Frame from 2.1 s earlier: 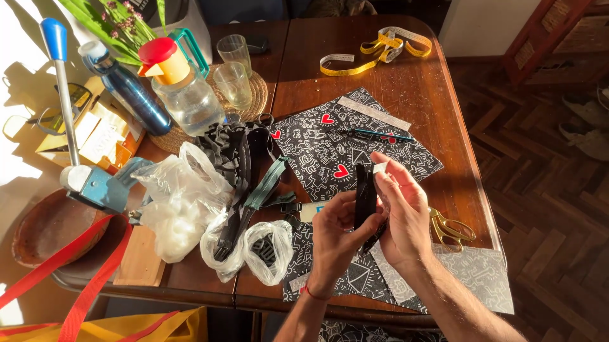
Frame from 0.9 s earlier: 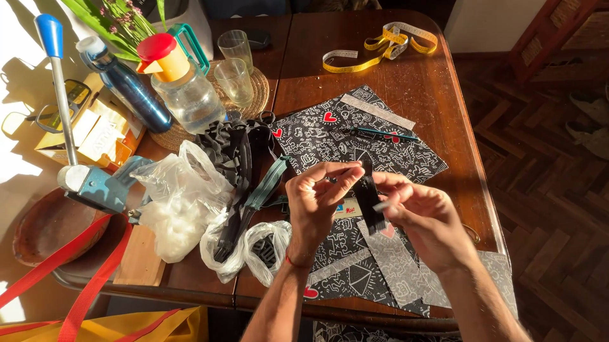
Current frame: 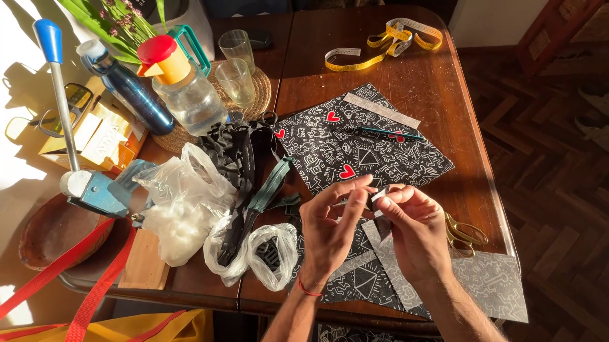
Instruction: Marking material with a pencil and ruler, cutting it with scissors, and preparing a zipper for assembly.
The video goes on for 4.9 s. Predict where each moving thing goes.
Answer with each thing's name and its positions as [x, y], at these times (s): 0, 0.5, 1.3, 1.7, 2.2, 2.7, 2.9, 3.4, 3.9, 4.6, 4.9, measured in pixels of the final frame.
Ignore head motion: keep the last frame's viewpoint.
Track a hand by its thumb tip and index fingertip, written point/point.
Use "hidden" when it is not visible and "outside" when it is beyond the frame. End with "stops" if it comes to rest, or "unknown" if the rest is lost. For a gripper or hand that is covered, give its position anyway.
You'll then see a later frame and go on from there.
black zipper: [380, 217] [372, 212] [356, 201] [351, 198] [348, 215] [374, 221] [377, 209] [370, 203] [377, 208] [364, 207] [367, 216]
narrow patterned fabric strip: [380, 204] [367, 210] [351, 204] [347, 201] [350, 211] [382, 228] [381, 204] [386, 201] [388, 202] [366, 198] [369, 199]
left hand: [366, 197]/[370, 183] [357, 188]/[358, 184] [303, 174]/[311, 177] [299, 177]/[305, 182] [315, 177]/[319, 180] [374, 206]/[355, 205] [385, 228]/[352, 200] [369, 212]/[362, 191] [378, 220]/[364, 197] [347, 192]/[339, 177] [337, 181]/[330, 173]
right hand: [382, 202]/[384, 204] [371, 230]/[373, 226] [393, 229]/[393, 225] [393, 226]/[392, 226] [383, 244]/[384, 241] [369, 223]/[383, 214] [380, 224]/[389, 213] [393, 220]/[400, 204] [393, 217]/[401, 202] [389, 225]/[387, 210] [402, 228]/[401, 231]

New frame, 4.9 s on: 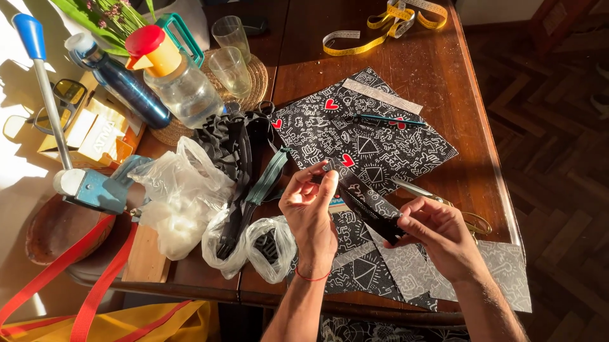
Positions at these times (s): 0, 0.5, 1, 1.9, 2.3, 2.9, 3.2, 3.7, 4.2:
black zipper: [365, 209] [377, 188] [354, 165] [359, 164] [362, 158] stops
narrow patterned fabric strip: [367, 193] [376, 178] [352, 157] [353, 155] [347, 140] hidden hidden hidden hidden
narrow patterned fabric strip: [348, 256] [348, 256] [348, 256] [348, 256] [348, 256] [348, 256] [332, 256] [352, 238] [373, 219]
white ruler with blue label: [337, 203] [337, 203] [337, 203] [335, 199] [340, 197] [349, 180] stops
left hand: [333, 175]/[326, 167] [342, 183]/[341, 166] [325, 168]/[323, 158] [321, 159]/[323, 158] [320, 159]/[317, 158] [319, 281]/[323, 266] [315, 270]/[318, 264] [317, 270]/[320, 263] [370, 245]/[372, 234]
right hand: [402, 221]/[401, 224] [409, 188]/[414, 172] [377, 160]/[382, 148] [349, 201]/[353, 187] [351, 213]/[358, 188] [371, 240]/[363, 220] [366, 175]/[361, 158] [403, 155]/[397, 136] [397, 245]/[382, 230]

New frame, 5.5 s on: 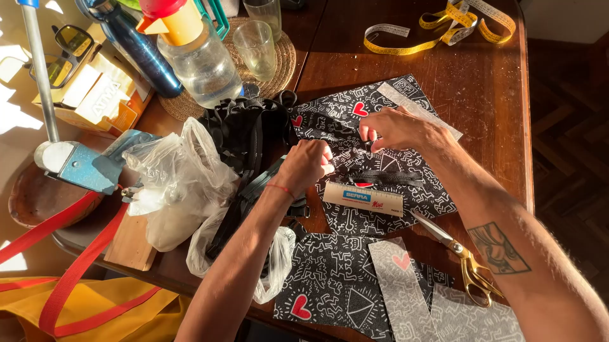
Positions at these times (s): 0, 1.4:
black patterned fabric piece with one heart: [335, 283] [342, 322]
left hand: [323, 165]/[325, 161] outside/[349, 337]
right hand: [372, 151]/[362, 137] [423, 309]/[398, 317]

